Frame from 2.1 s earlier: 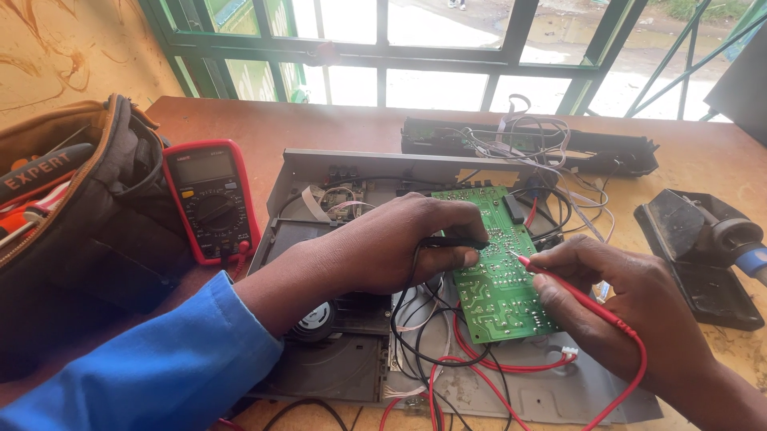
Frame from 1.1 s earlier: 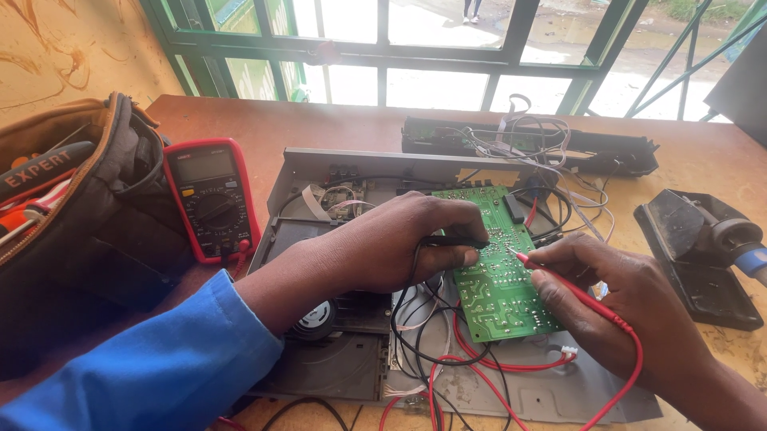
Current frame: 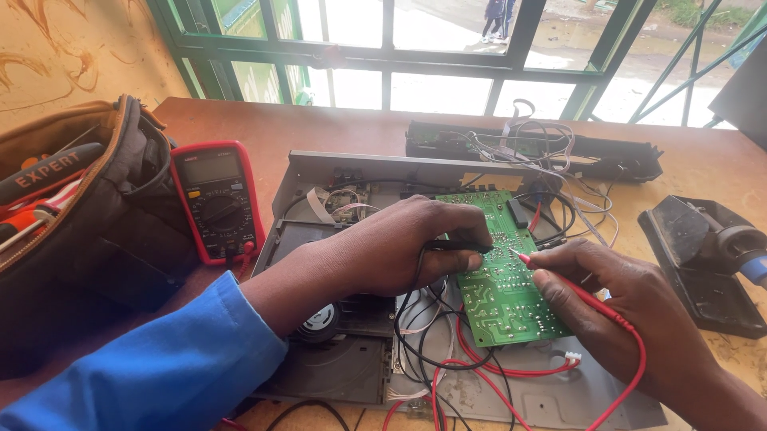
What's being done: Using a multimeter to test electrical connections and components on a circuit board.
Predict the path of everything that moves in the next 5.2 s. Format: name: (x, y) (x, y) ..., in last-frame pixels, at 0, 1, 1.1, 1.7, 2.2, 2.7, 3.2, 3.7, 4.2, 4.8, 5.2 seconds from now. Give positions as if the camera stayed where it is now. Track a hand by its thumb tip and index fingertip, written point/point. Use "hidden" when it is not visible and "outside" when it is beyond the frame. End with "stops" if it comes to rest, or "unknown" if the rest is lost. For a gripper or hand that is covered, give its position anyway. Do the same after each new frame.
red multimeter probe: (572, 289) (562, 268) (565, 270) (571, 277) (571, 291) (575, 299) (572, 284) (569, 285) (572, 295) (570, 285) (571, 283)
right hand: (541, 283)/(529, 275) (539, 276)/(517, 252) (542, 278)/(518, 257) (545, 277)/(528, 266) (544, 289)/(530, 276) (548, 294)/(533, 283) (542, 281)/(529, 270) (542, 284)/(527, 272) (543, 293)/(532, 279) (541, 281)/(525, 267) (545, 279)/(528, 268)

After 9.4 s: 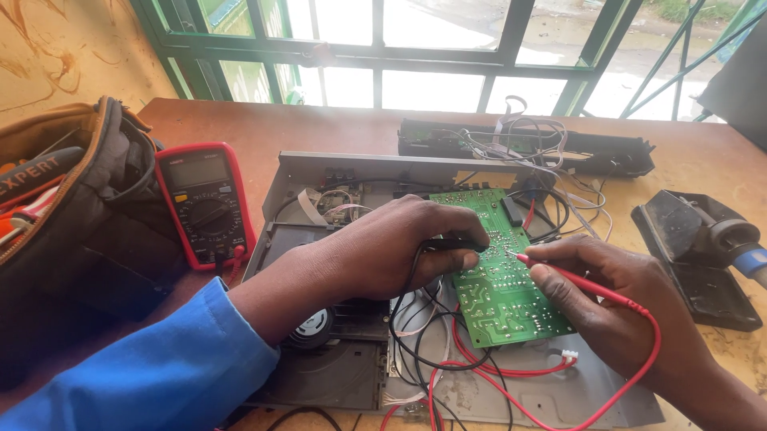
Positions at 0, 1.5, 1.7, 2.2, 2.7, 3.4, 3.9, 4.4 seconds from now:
right hand: (536, 277)/(525, 268) (533, 285)/(524, 275) (536, 281)/(526, 271) (536, 280)/(523, 273) (536, 283)/(523, 273) (532, 288)/(521, 269) (539, 275)/(530, 268) (548, 267)/(537, 266)

